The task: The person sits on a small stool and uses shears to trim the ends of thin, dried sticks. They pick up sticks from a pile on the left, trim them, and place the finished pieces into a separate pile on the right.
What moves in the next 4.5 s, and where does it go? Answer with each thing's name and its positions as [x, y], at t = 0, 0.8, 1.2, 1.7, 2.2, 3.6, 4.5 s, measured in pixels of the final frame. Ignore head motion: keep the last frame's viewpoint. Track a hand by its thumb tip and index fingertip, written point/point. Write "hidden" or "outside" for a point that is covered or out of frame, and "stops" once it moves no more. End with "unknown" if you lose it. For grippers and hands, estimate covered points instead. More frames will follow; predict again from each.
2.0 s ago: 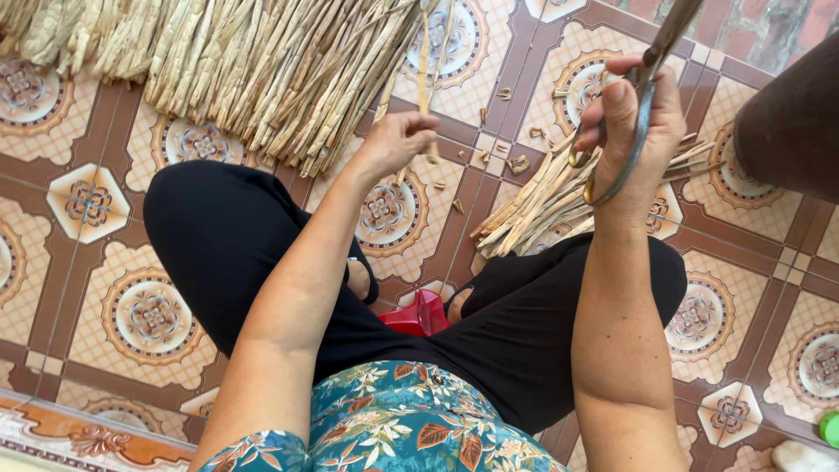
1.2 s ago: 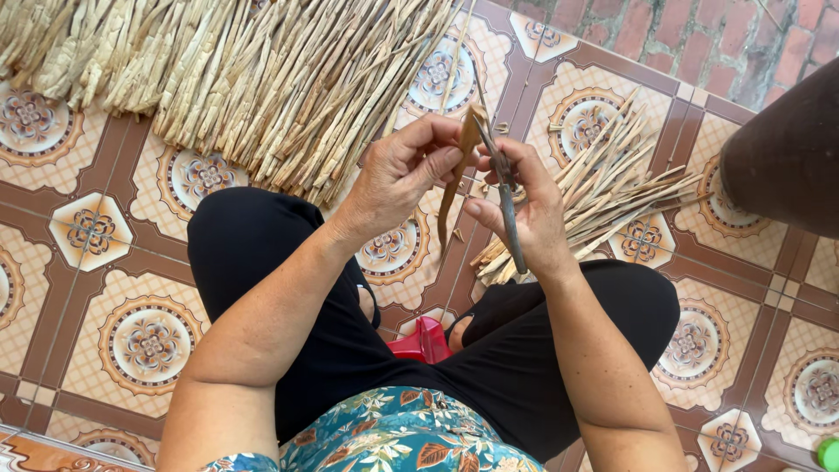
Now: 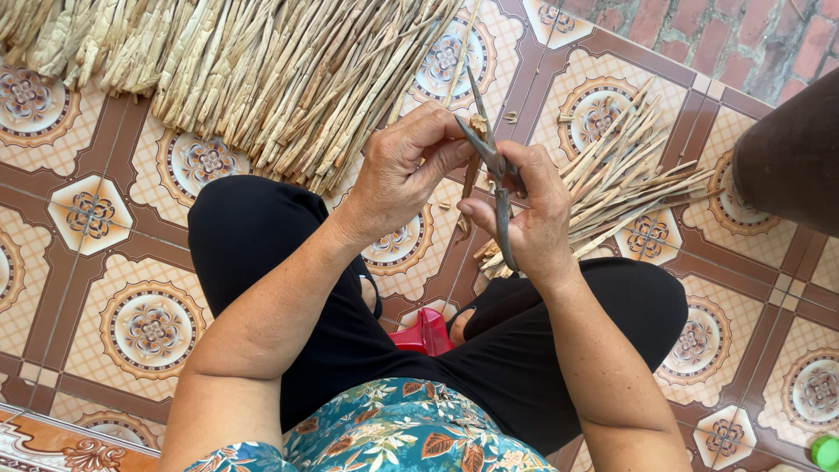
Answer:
metal shears: [498, 165] [489, 167] [659, 121] [777, 135] [745, 106] [517, 143] [496, 157]
thin dried stick: [471, 177] [456, 188] [508, 163] [571, 196] hidden hidden hidden
thin dried stick: [459, 63] [459, 63] [459, 63] [459, 63] [473, 104] [490, 142] [408, 110]
left hand: [471, 149]/[479, 144] [462, 150]/[479, 135] [510, 191]/[519, 185] [515, 253]/[534, 248] [422, 205]/[431, 193] [487, 130]/[496, 87] [361, 24]/[375, 10]
right hand: [453, 206]/[494, 152] [454, 202]/[491, 161] [616, 133]/[631, 120] [762, 130]/[766, 109] [724, 114]/[714, 107] [477, 186]/[490, 138] [466, 172]/[484, 137]

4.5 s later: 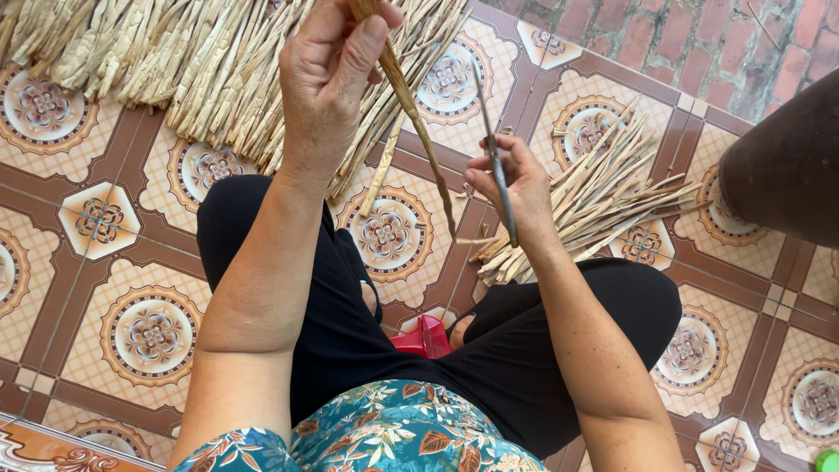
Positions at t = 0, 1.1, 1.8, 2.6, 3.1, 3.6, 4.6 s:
metal shears: [496, 160] [514, 151] [512, 155] [505, 149] [522, 148] [505, 144] [544, 126]
thin dried stick: [413, 115] [486, 165] [510, 186] [496, 189] [473, 165] [490, 150] [521, 138]
left hand: [376, 28]/[388, 18] [486, 132]/[479, 115] [490, 140]/[486, 121] [484, 130]/[480, 117] [477, 132]/[489, 118] [490, 133]/[490, 117] [469, 132]/[470, 116]
right hand: [467, 174]/[484, 141] [469, 186]/[517, 132] [468, 190]/[513, 137] [467, 193]/[500, 142] [483, 183]/[497, 145] [473, 169]/[503, 128] [515, 140]/[550, 114]

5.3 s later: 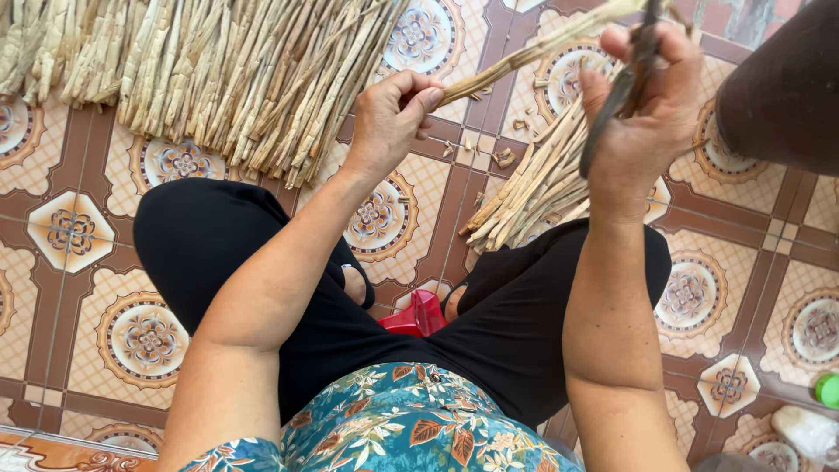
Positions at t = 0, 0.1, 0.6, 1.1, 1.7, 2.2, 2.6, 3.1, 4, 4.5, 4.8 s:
metal shears: [641, 55] [674, 57] [715, 57] [674, 37] [666, 33] [534, 86] [505, 93] [460, 126] [452, 135] [448, 130] [491, 113]
thin dried stick: [544, 46] [533, 64] [535, 117] hidden hidden hidden hidden hidden hidden hidden hidden
thin dried stick: hidden [365, 105] [365, 105] [371, 97] [468, 23] [435, 137] [431, 148] [404, 146] [409, 174] [396, 178] [398, 163]
left hand: [439, 93]/[441, 95] [456, 105]/[459, 106] [465, 217]/[464, 214] [363, 198]/[344, 187] [468, 95]/[462, 60] [440, 107]/[431, 84] [438, 126]/[426, 97] [414, 118]/[415, 93] [411, 116]/[414, 113] [405, 109]/[409, 108] [410, 113]/[415, 100]
right hand: [583, 65]/[633, 40] [616, 58]/[673, 40] [672, 49]/[711, 42] [621, 50]/[648, 41] [609, 49]/[636, 32] [476, 131]/[498, 79] [458, 132]/[474, 83] [424, 186]/[455, 105] [417, 183]/[449, 118] [421, 180]/[452, 125] [454, 142]/[479, 108]

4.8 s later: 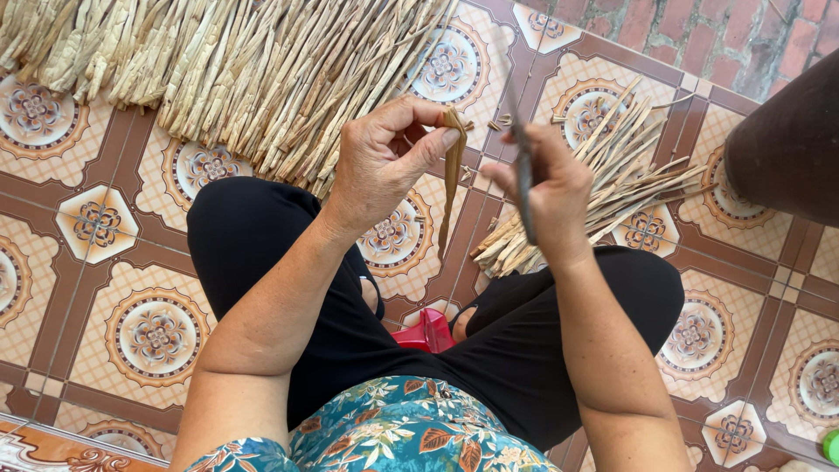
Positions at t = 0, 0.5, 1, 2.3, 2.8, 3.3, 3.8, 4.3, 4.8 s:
metal shears: [519, 142] [799, 114] [771, 128] [700, 91] [665, 111] [595, 133] [544, 142] [521, 144] [514, 148]
thin dried stick: [452, 173] [571, 116] [572, 189] hidden hidden hidden hidden hidden hidden
thin dried stick: hidden hidden hidden [449, 82] [543, 120] [532, 145] [496, 143] [494, 151] [493, 155]
left hand: [452, 135]/[457, 125] [559, 219]/[570, 213] [509, 265]/[521, 266] [436, 157]/[428, 138] [530, 124]/[550, 108] [515, 161]/[523, 135] [491, 137]/[488, 124] stops
right hand: [484, 165]/[509, 136] [782, 130]/[757, 120] [787, 139]/[755, 130] [673, 94]/[665, 99] [596, 136]/[633, 96] [528, 162]/[560, 120] [494, 178]/[534, 117] [472, 190]/[519, 128] [473, 189]/[509, 137]

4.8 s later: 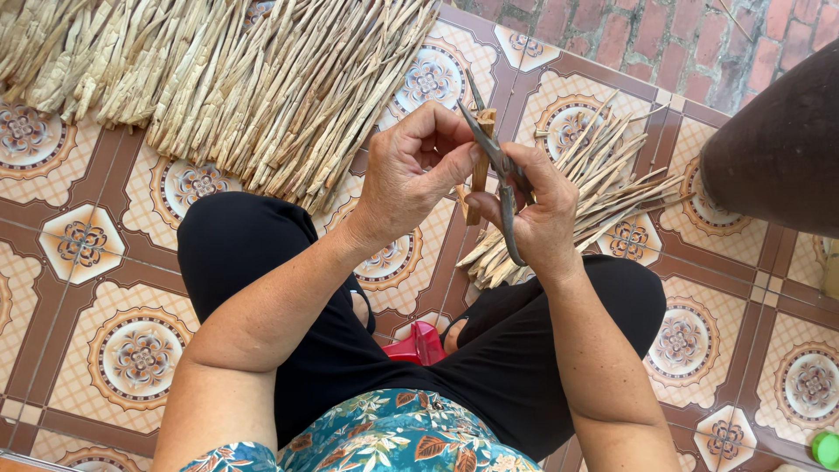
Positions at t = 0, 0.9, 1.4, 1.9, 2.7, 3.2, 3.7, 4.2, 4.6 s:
metal shears: [499, 161] [632, 124] [819, 150] [636, 123] [558, 124] [561, 121] [568, 116] [581, 107] [566, 116]
thin dried stick: [480, 168] [486, 145] [577, 183] hidden hidden hidden hidden hidden hidden
thin dried stick: hidden hidden hidden hidden hidden [411, 125] [421, 120] [485, 84] [472, 163]
left hand: [477, 151]/[473, 145] [496, 188]/[499, 179] [532, 257]/[545, 253] [441, 214]/[454, 203] [339, 180]/[330, 165] [344, 181]/[335, 172] [348, 182]/[344, 178] [481, 98]/[496, 77] [479, 141]/[477, 125]
right hand: [462, 200]/[495, 152] [598, 133]/[607, 117] [810, 154]/[786, 141] [606, 124]/[616, 115] [530, 156]/[562, 127] [535, 152]/[561, 128] [544, 146]/[573, 122] [551, 138]/[575, 112] [529, 157]/[556, 112]

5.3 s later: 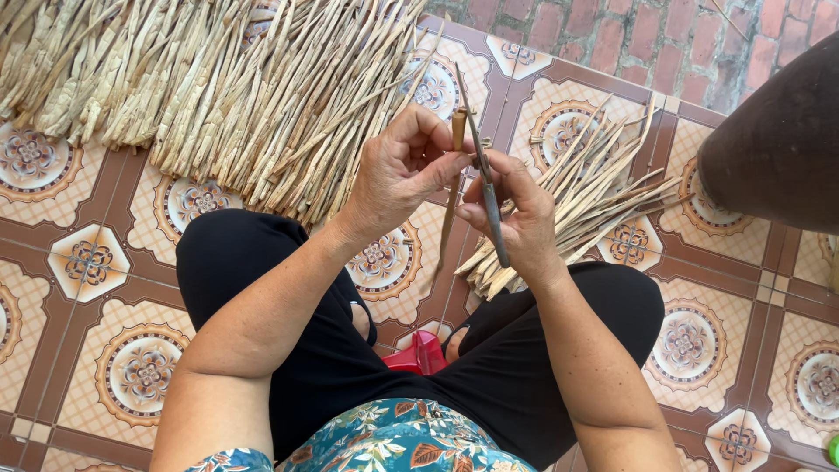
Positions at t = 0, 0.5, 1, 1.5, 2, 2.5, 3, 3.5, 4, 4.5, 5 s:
metal shears: [484, 168] [486, 165] [481, 167] [483, 167] [478, 168] [480, 171] [477, 169] [496, 166] [558, 125] [768, 129] [721, 112]
thin dried stick: [452, 194] [460, 192] [464, 182] [468, 192] [454, 228] [451, 229] [449, 229] [454, 230] [456, 103] [567, 217] hidden
left hand: [460, 155]/[448, 146] [457, 157]/[460, 135] [454, 155]/[457, 133] [456, 163]/[459, 149] [455, 161]/[462, 148] [458, 161]/[472, 145] [456, 159]/[472, 143] [460, 158]/[465, 155] [469, 185]/[475, 175] [509, 252]/[519, 251] [430, 213]/[441, 203]
right hand: [454, 210]/[476, 150] [452, 216]/[482, 153] [443, 211]/[485, 150] [443, 209]/[489, 148] [441, 216]/[483, 154] [440, 218]/[483, 156] [441, 221]/[480, 161] [463, 197]/[487, 156] [556, 142]/[542, 119] [767, 155]/[739, 121] [724, 135]/[695, 113]

